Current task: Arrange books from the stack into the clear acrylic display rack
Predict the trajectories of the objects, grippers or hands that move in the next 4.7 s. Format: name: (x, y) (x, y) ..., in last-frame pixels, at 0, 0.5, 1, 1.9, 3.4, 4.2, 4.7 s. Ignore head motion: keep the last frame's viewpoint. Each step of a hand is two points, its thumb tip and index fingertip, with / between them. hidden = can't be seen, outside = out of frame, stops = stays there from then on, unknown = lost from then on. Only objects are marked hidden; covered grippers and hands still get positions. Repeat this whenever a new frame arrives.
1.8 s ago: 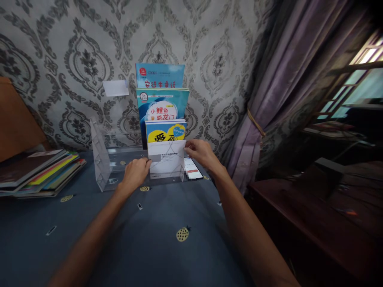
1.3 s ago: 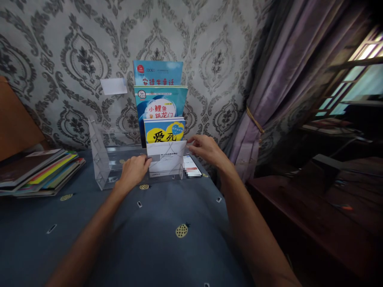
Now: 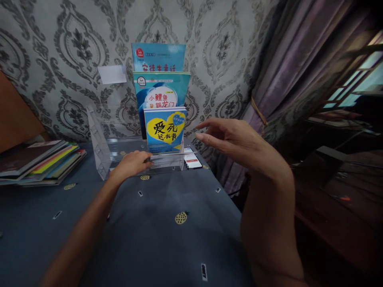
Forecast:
blue paperback with gold title and brown back: (25, 157) (25, 157) (25, 157) (23, 164) (90, 203) (113, 213) (147, 209)
left hand: (152, 163)/(152, 162) (145, 168)/(148, 162) (63, 155)/(61, 161) (28, 174)/(34, 171) (55, 204)/(57, 203) (94, 204)/(87, 206) (126, 201)/(129, 199)
right hand: (194, 134)/(194, 134) (188, 141)/(186, 136) (147, 235)/(135, 221) (140, 233)/(129, 229) (142, 222)/(134, 211) (134, 224)/(130, 217) (132, 224)/(128, 205)

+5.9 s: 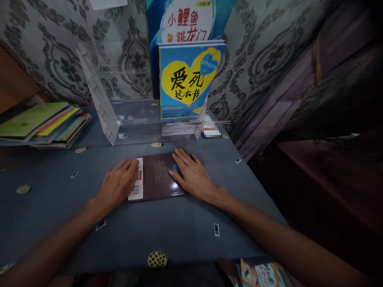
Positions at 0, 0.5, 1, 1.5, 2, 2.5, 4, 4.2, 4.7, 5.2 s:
blue paperback with gold title and brown back: (157, 176) (158, 176) (162, 175) (160, 178) (156, 178) (153, 187) (148, 176) (147, 175) (148, 178) (147, 179)
left hand: (136, 169)/(138, 165) (135, 169)/(137, 167) (145, 184)/(142, 167) (146, 205)/(153, 188) (143, 202)/(154, 190) (122, 186)/(137, 179) (143, 200)/(173, 198) (146, 194)/(167, 194) (126, 155)/(136, 149) (137, 164)/(140, 155)
right hand: (170, 170)/(170, 156) (159, 195)/(158, 173) (158, 216)/(152, 191) (162, 222)/(154, 199) (174, 177)/(170, 165) (184, 188)/(182, 185) (156, 153)/(152, 148) (158, 157)/(153, 148) (127, 180)/(122, 174) (147, 169)/(140, 161)

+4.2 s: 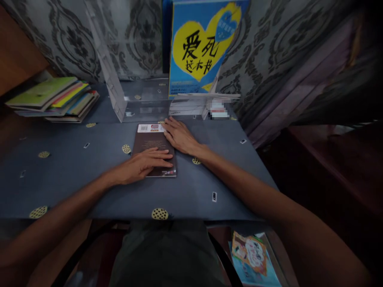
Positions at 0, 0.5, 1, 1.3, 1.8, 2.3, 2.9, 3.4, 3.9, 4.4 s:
blue paperback with gold title and brown back: (154, 149) (155, 153) (154, 152) (150, 154) (134, 146) (134, 144) (134, 144) (133, 144) (135, 151) (139, 148)
left hand: (153, 163)/(173, 165) (135, 130)/(144, 125) (145, 139)/(148, 132) (155, 138)/(150, 133) (162, 146)/(157, 140) (160, 142)/(156, 142) (159, 140)/(156, 142) (157, 142)/(157, 142) (124, 146)/(128, 138) (138, 163)/(135, 148)
right hand: (165, 134)/(161, 126) (136, 152)/(131, 147) (155, 142)/(149, 135) (170, 126)/(164, 124) (172, 129)/(165, 132) (172, 129)/(165, 133) (174, 127)/(166, 128) (168, 138)/(162, 139) (162, 144)/(160, 143) (162, 131)/(154, 126)

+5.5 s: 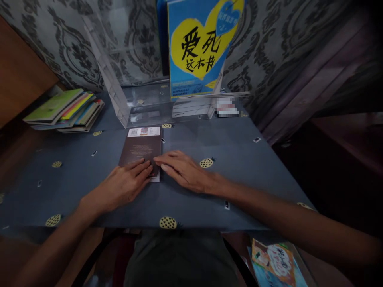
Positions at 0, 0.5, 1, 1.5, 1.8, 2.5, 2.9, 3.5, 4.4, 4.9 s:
blue paperback with gold title and brown back: (141, 152) (141, 155) (138, 156) (139, 159) (138, 155) (172, 123) (188, 151) (193, 155) (198, 157) (192, 155)
left hand: (149, 180)/(155, 169) (133, 153)/(137, 147) (126, 141)/(124, 133) (129, 145)/(129, 134) (127, 145)/(127, 135) (148, 132)/(148, 137) (165, 147)/(156, 157) (175, 151)/(164, 159) (181, 154)/(169, 163) (177, 148)/(164, 160)
right hand: (161, 166)/(150, 162) (158, 186)/(149, 182) (154, 161)/(149, 154) (156, 169)/(149, 150) (160, 179)/(150, 145) (195, 123)/(196, 137) (225, 139)/(217, 154) (219, 137)/(215, 150) (206, 138)/(210, 144) (199, 139)/(203, 139)

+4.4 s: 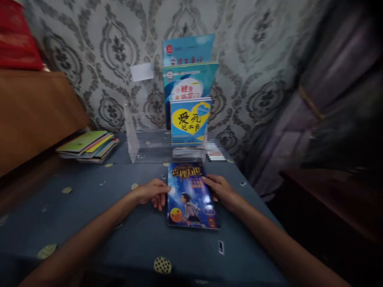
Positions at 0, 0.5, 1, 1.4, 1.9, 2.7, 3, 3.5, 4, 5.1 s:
blue paperback with gold title and brown back: (190, 194) (187, 192) (187, 193) (191, 177) (189, 146) (186, 130) (186, 137) (186, 141) stops
left hand: (176, 189)/(166, 197) (174, 184)/(162, 194) (174, 182)/(166, 186) (181, 172)/(171, 176) (180, 145)/(171, 151) (172, 133)/(172, 136) (172, 138)/(169, 139) stops
right hand: (196, 178)/(201, 183) (191, 178)/(195, 178) (196, 175)/(199, 177) (205, 163)/(207, 164) (205, 135)/(204, 134) (203, 125)/(202, 122) (203, 133)/(202, 130) (204, 135)/(205, 130) (204, 134)/(203, 133) (202, 138)/(202, 140)

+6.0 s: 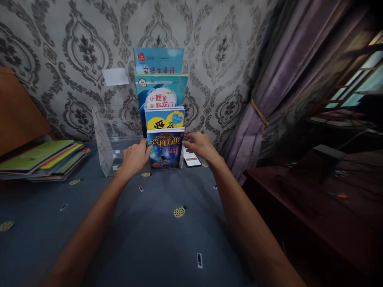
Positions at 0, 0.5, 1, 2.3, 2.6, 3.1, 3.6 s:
thin lime green book: (35, 155) (35, 155) (35, 155) hidden (38, 152) (39, 159) (37, 170)
left hand: (150, 146)/(144, 146) (150, 149)/(144, 146) (79, 154)/(79, 157) unknown
right hand: (182, 142)/(181, 144) (185, 139)/(183, 140) (183, 126)/(188, 132) (128, 213)/(128, 218) (128, 206)/(130, 213) (131, 204)/(133, 210) (136, 208)/(136, 212)

